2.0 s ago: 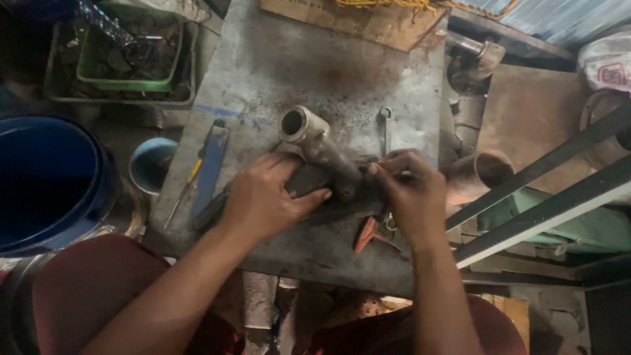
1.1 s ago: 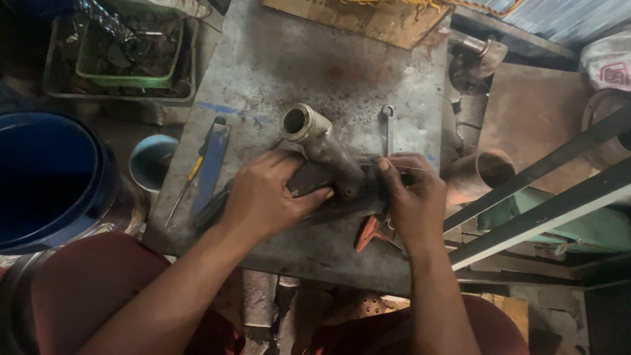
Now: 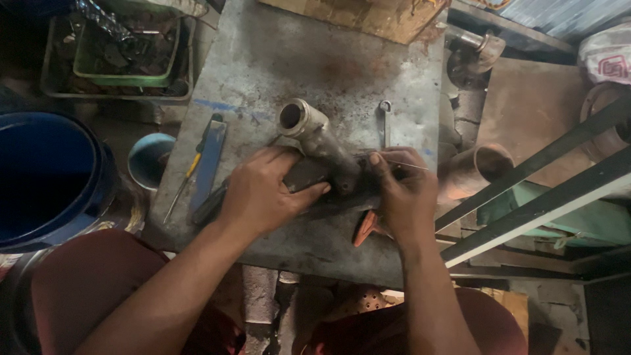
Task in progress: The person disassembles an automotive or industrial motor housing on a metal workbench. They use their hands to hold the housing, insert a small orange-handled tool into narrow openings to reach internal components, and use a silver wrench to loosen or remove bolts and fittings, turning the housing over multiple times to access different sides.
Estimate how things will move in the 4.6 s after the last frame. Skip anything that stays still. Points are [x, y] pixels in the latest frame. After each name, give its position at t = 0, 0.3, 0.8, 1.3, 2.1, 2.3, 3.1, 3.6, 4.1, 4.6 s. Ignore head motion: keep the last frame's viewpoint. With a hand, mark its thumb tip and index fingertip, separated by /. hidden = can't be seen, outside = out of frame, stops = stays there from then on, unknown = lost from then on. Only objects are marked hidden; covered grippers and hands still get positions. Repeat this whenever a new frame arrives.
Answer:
thin metal pin: [404, 165] [406, 165] [409, 164] [412, 164] hidden hidden hidden hidden [399, 132] [384, 122]
right hand: [372, 158]/[373, 157] [374, 159]/[377, 159] [368, 161]/[373, 160] [374, 156]/[377, 158] [396, 151]/[398, 152] [413, 150]/[402, 154] [394, 156]/[392, 145] [376, 156]/[372, 147] [381, 145]/[377, 140] [382, 140]/[377, 138]

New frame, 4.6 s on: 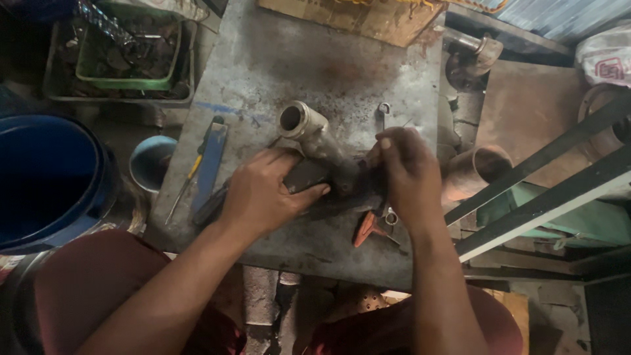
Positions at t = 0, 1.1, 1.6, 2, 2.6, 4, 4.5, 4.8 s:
thin metal pin: [384, 122] [399, 136] hidden hidden hidden hidden hidden [388, 137]
right hand: [382, 140]/[377, 138] [378, 151]/[376, 145] [381, 151]/[377, 144] [381, 145]/[377, 141] [379, 148]/[377, 141] [375, 153]/[371, 144] [368, 151]/[367, 142] [374, 152]/[374, 147]

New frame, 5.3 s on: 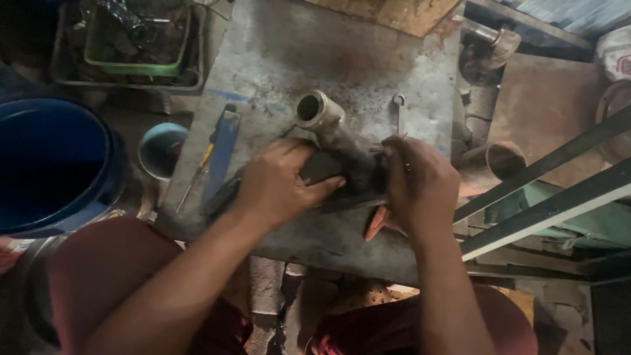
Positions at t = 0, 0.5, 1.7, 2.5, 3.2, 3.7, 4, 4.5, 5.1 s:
right hand: [390, 147]/[389, 143] [392, 148]/[390, 144] [401, 164]/[399, 155] [400, 154]/[393, 141] [395, 151]/[394, 146] [410, 142]/[408, 139] [412, 141]/[409, 137] [409, 144]/[405, 142] [389, 151]/[389, 144]

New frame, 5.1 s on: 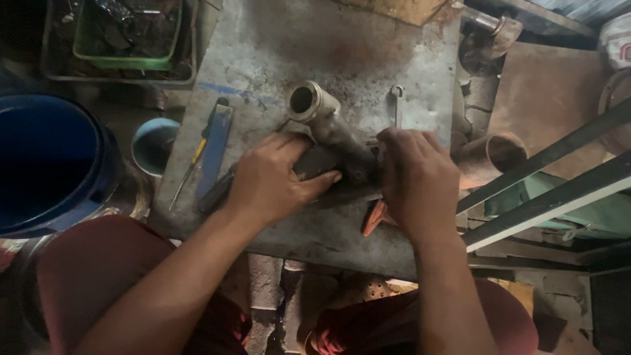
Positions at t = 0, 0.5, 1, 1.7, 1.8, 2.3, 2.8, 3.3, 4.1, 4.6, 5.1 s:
dark metal motor housing with pipe and gear: [343, 160] [345, 158] [345, 159] [344, 160] [344, 160] [347, 161] [345, 164] [348, 161] [330, 153] [338, 157] [343, 165]
thin metal pin: hidden hidden [386, 138] hidden hidden hidden hidden hidden hidden [268, 107] [268, 107]
left hand: [334, 175]/[311, 146] [333, 174]/[308, 145] [336, 177]/[308, 144] [335, 176]/[309, 145] [333, 177]/[308, 150] [339, 171]/[309, 148] [324, 161]/[306, 143] [321, 167]/[304, 137] [322, 175]/[298, 148] [318, 166]/[296, 151] [313, 160]/[300, 154]
right hand: [385, 144]/[385, 137] [396, 140]/[395, 135] [401, 127]/[397, 126] [402, 162]/[400, 155] [399, 166]/[397, 158] [426, 173]/[421, 171] [332, 271]/[327, 231] [332, 233]/[330, 218] [315, 79]/[311, 75] [327, 83]/[333, 88] [392, 242]/[395, 211]

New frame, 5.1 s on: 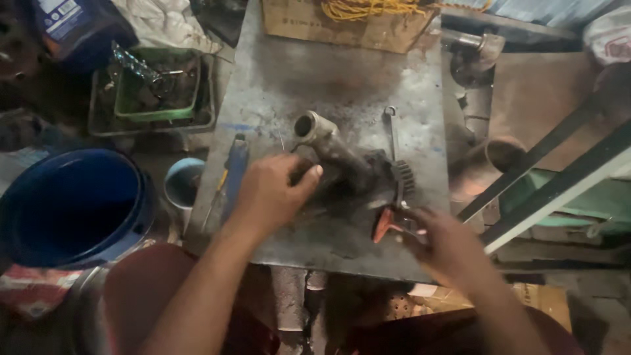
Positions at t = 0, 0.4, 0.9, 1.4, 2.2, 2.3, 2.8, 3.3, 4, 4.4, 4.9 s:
orange T-handle key: [385, 225] [387, 228] [390, 231] [470, 182] [393, 127] [383, 121] [385, 117] [347, 126] [345, 139] stops
left hand: [319, 172]/[308, 170] [323, 178]/[306, 167] [327, 138]/[303, 138] [334, 181]/[313, 173] [320, 132]/[309, 125] [321, 131]/[309, 124] [322, 131]/[309, 125] [320, 131]/[307, 123] [317, 132]/[308, 122] [317, 131]/[306, 123] [325, 133]/[308, 123]
right hand: [402, 240]/[401, 211] [391, 247]/[380, 242] [390, 239]/[390, 222] [473, 172]/[480, 164] [386, 131]/[398, 118] [378, 125]/[392, 111] [382, 117]/[394, 109] [351, 134]/[348, 116] [364, 150]/[342, 128] [347, 144]/[350, 133] [354, 133]/[354, 135]

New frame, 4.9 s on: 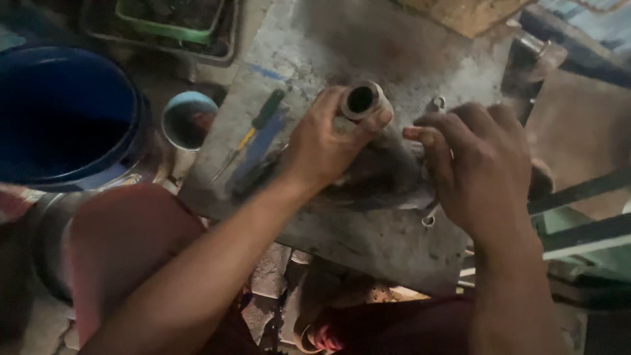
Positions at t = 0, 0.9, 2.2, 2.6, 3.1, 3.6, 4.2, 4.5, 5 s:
dark metal motor housing with pipe and gear: [386, 168] [383, 179] [389, 180] [384, 180] [383, 178] [382, 177] [386, 197] [392, 197] [398, 199]
orange T-handle key: [415, 134] [425, 140] [443, 165] [419, 177] [428, 165] [436, 166] [438, 172] [447, 174] [445, 178]
left hand: [387, 119]/[365, 100] [405, 141]/[396, 119] [408, 148]/[394, 128] [413, 145]/[400, 129] [413, 152]/[393, 125] [412, 153]/[393, 126] [428, 183]/[422, 161] [424, 177]/[420, 156] [424, 180]/[421, 160]
right hand: [429, 131]/[424, 133] [420, 151]/[438, 117] [450, 180]/[460, 163] [435, 188]/[436, 171] [434, 189]/[448, 171] [445, 182]/[446, 159] [441, 183]/[443, 161] [498, 189]/[505, 157] [411, 224]/[427, 206]

